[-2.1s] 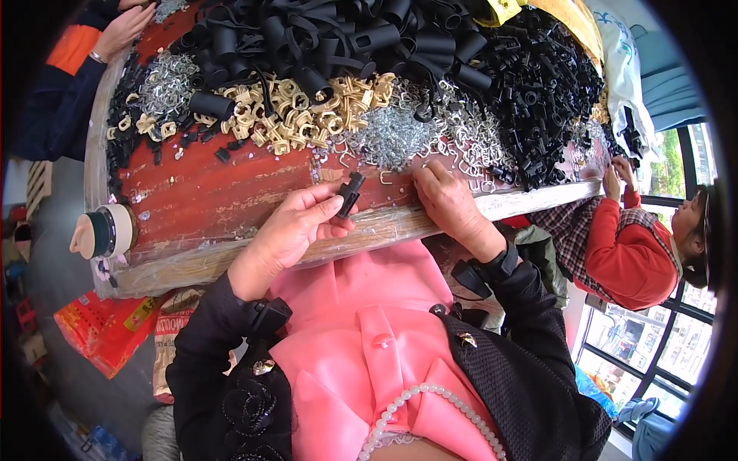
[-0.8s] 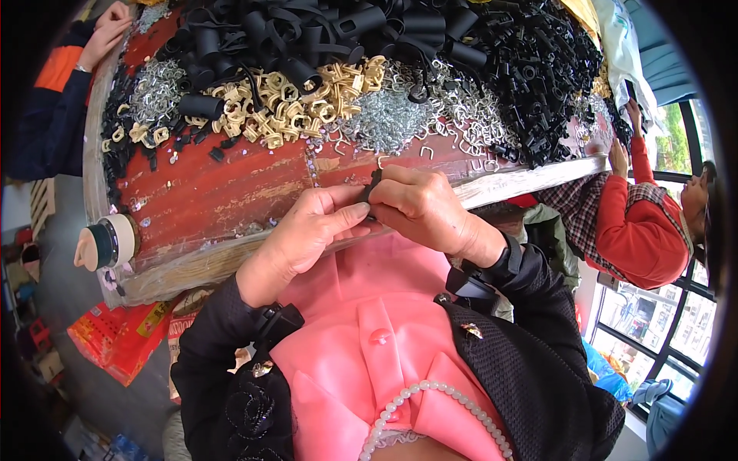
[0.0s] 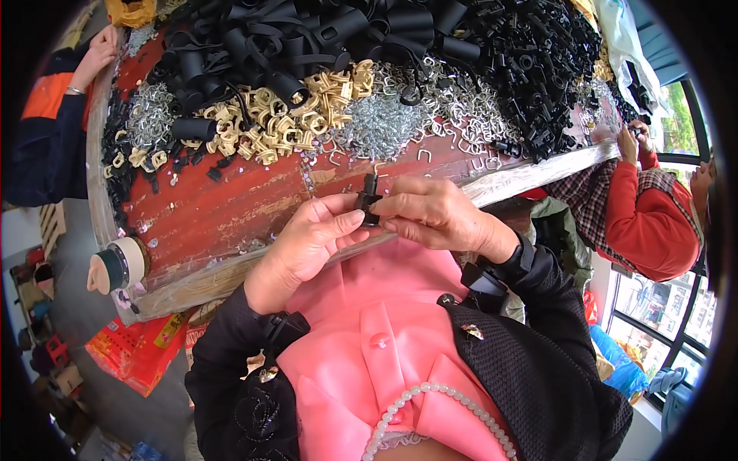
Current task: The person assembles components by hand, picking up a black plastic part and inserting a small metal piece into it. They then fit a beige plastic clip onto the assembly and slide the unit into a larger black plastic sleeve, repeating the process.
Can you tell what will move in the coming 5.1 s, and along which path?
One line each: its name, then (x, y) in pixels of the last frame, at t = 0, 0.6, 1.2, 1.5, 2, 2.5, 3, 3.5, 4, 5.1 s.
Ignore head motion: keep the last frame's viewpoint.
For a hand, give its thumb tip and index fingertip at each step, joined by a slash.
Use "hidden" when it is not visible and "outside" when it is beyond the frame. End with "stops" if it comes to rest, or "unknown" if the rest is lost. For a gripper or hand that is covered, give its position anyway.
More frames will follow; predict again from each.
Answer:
black plastic inner part: (369, 201) (372, 208) (373, 206) (370, 205) (370, 195) (368, 175) (367, 182) (371, 188) (372, 189) (306, 192)
U-shaped metal piece: hidden hidden hidden hidden (448, 142) (420, 163) (388, 189) (389, 197) (392, 195) hidden
left hand: (359, 212)/(373, 198) (363, 222)/(374, 208) (360, 217)/(374, 206) (358, 217)/(372, 206) (357, 208)/(371, 197) (357, 186)/(370, 173) (352, 198)/(370, 177) (355, 206)/(372, 186) (355, 206)/(376, 186) (300, 209)/(313, 194)
right hand: (392, 223)/(382, 206) (383, 244)/(375, 219) (414, 206)/(405, 179) (465, 127)/(466, 117) (458, 139)/(456, 146) (403, 175)/(408, 174) (399, 194)/(399, 196) (401, 199)/(400, 199) (399, 199)/(405, 196) (336, 197)/(340, 178)

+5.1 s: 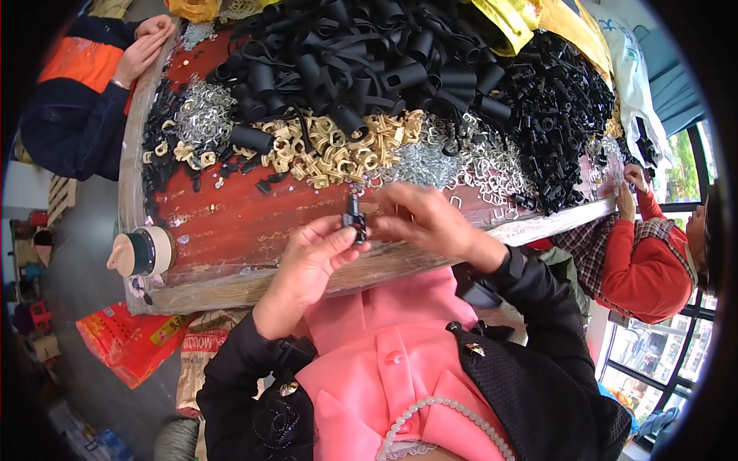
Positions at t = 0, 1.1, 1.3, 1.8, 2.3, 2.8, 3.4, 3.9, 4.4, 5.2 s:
black plastic inner part: (354, 219) (404, 208) (406, 216) (352, 210) (347, 213) (361, 214) (429, 208) (420, 209) (409, 209) (417, 226)
beige plastic clip: hidden (413, 220) (410, 225) (350, 219) (346, 220) (361, 223) (428, 215) (416, 219) (405, 216) (415, 231)
black plastic sleeve: (494, 108) (494, 108) (494, 108) (494, 108) (494, 108) (494, 108) (494, 108) (494, 108) (502, 115) (451, 217)
left hand: (348, 233)/(359, 222) (395, 222)/(402, 214) (398, 225)/(406, 217) (343, 218)/(356, 215) (338, 222)/(349, 217) (353, 223)/(362, 218) (426, 217)/(433, 211) (414, 210)/(424, 218) (402, 208)/(406, 203) (414, 225)/(416, 222)
right hand: (382, 227)/(387, 211) (425, 210)/(420, 210) (420, 220)/(420, 214) (508, 194)/(513, 189) (475, 143)/(478, 134) (484, 151)/(484, 139) (440, 224)/(435, 204) (476, 168)/(477, 149) (494, 131)/(502, 110) (453, 227)/(450, 205)

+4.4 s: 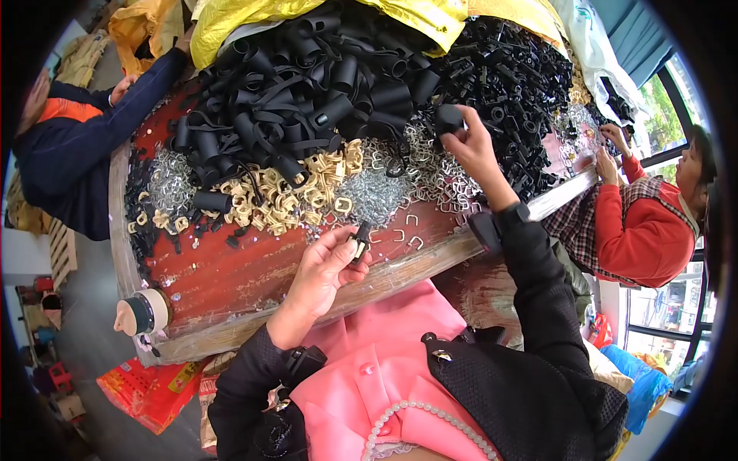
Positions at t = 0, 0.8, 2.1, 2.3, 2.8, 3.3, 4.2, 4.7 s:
black plastic inner part: (361, 240) (368, 256) (362, 258) (361, 254) (374, 261) (366, 248) (375, 258) (372, 250)
beige plastic clip: (359, 248) (366, 262) (361, 255) (363, 251) (366, 250) (369, 248) (378, 258) (375, 252)
black plastic sleeve: (449, 119) (390, 248) (389, 256) (388, 252) (401, 269) (390, 259) (404, 273) (406, 263)
left hand: (351, 242)/(359, 234) (362, 257)/(369, 252) (366, 260)/(369, 248) (372, 252)/(374, 240) (381, 262)/(378, 232) (378, 263)/(376, 227) (386, 281)/(376, 231) (381, 274)/(368, 227)
right hand: (443, 137)/(448, 113) (399, 252)/(395, 231) (394, 276)/(389, 243) (391, 271)/(390, 235) (406, 308)/(359, 242) (406, 286)/(356, 232) (433, 271)/(364, 232) (426, 263)/(368, 224)

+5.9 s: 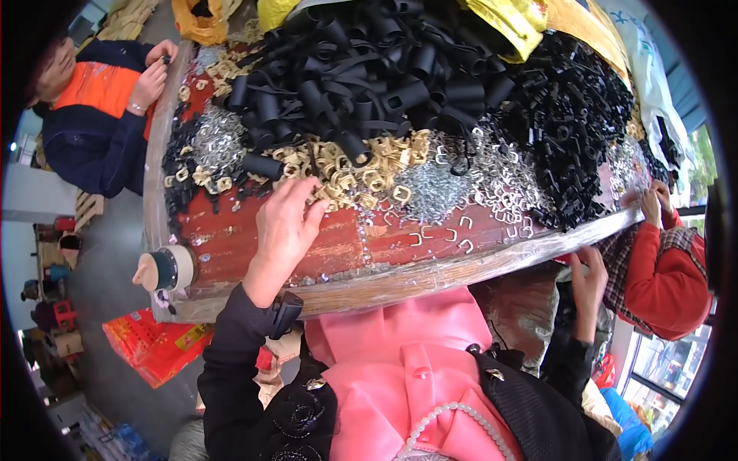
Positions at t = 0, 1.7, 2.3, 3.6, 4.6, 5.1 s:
black plastic inner part: hidden (373, 234) (415, 241) (428, 230) (432, 245) (440, 241)
left hand: (321, 200)/(312, 180) (388, 242)/(386, 233) (424, 240)/(424, 227) (424, 226)/(440, 218) (429, 255)/(441, 245) (434, 252)/(445, 244)
right hand: (575, 257)/(580, 250) (444, 232)/(444, 224) (435, 232)/(432, 238) (451, 242)/(451, 238) (439, 260)/(443, 256) (445, 258)/(448, 251)

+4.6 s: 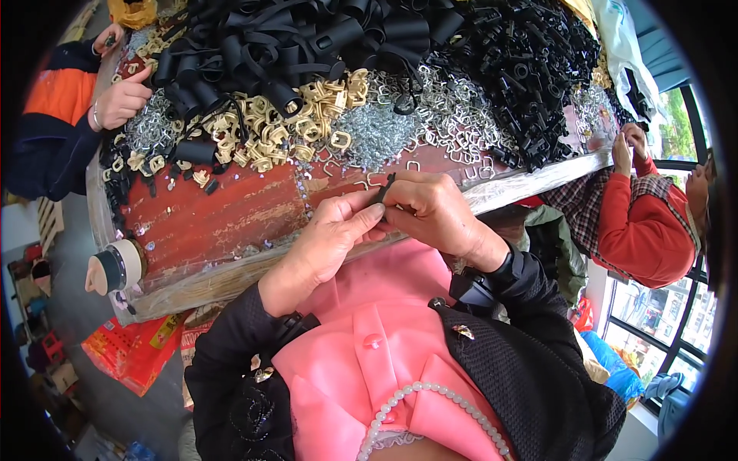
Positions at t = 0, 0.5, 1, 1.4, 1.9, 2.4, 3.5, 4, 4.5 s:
black plastic inner part: (382, 194) (390, 189) (389, 177) (383, 183) (380, 183) (383, 192) (385, 187) (389, 179) (389, 179)
U-shaped metal piece: hidden hidden hidden hidden hidden hidden (459, 121) (453, 133) (427, 157)
left hand: (379, 205)/(392, 193) (384, 201)/(396, 191) (375, 188)/(388, 181) (372, 195)/(385, 183) (370, 204)/(380, 186) (370, 205)/(382, 194) (372, 195)/(385, 191) (374, 190)/(387, 178) (374, 192)/(388, 176)
right hand: (391, 210)/(394, 204) (399, 207)/(400, 199) (404, 181)/(405, 172) (449, 121)/(450, 116) (401, 232)/(394, 206) (388, 237)/(387, 195) (462, 122)/(461, 122) (461, 126)/(458, 134) (439, 150)/(435, 163)

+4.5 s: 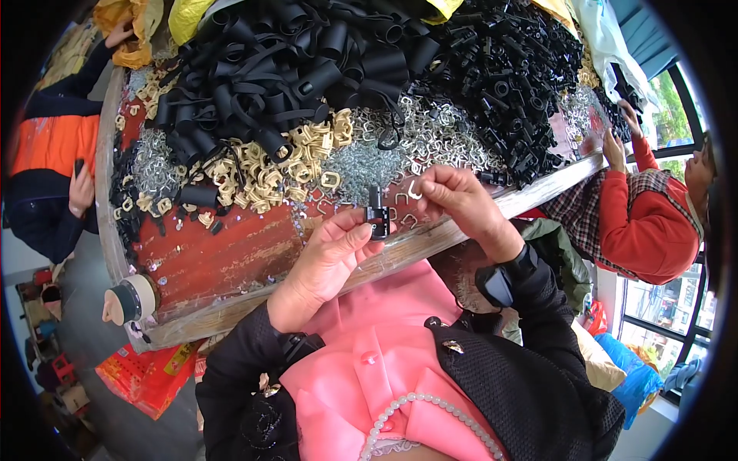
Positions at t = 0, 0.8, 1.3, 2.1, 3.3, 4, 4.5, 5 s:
black plastic inner part: (377, 214) (367, 225) (374, 229) (283, 221) (280, 222) (298, 223) (296, 222) (288, 226)
U-shaped metal piece: (413, 189) (383, 227) hidden hidden hidden hidden hidden hidden
left hand: (363, 228)/(376, 212) (352, 239)/(369, 220) (361, 242)/(376, 226) (283, 245)/(286, 221) (275, 237)/(283, 218) (292, 234)/(300, 220) (290, 237)/(297, 223) (284, 242)/(290, 225)
right hand: (424, 181)/(422, 194) (388, 228)/(390, 230) (387, 241)/(389, 236) (390, 252)/(392, 235) (456, 115)/(460, 106) (439, 75)/(447, 69) (441, 87)/(444, 75) (453, 89)/(458, 87)

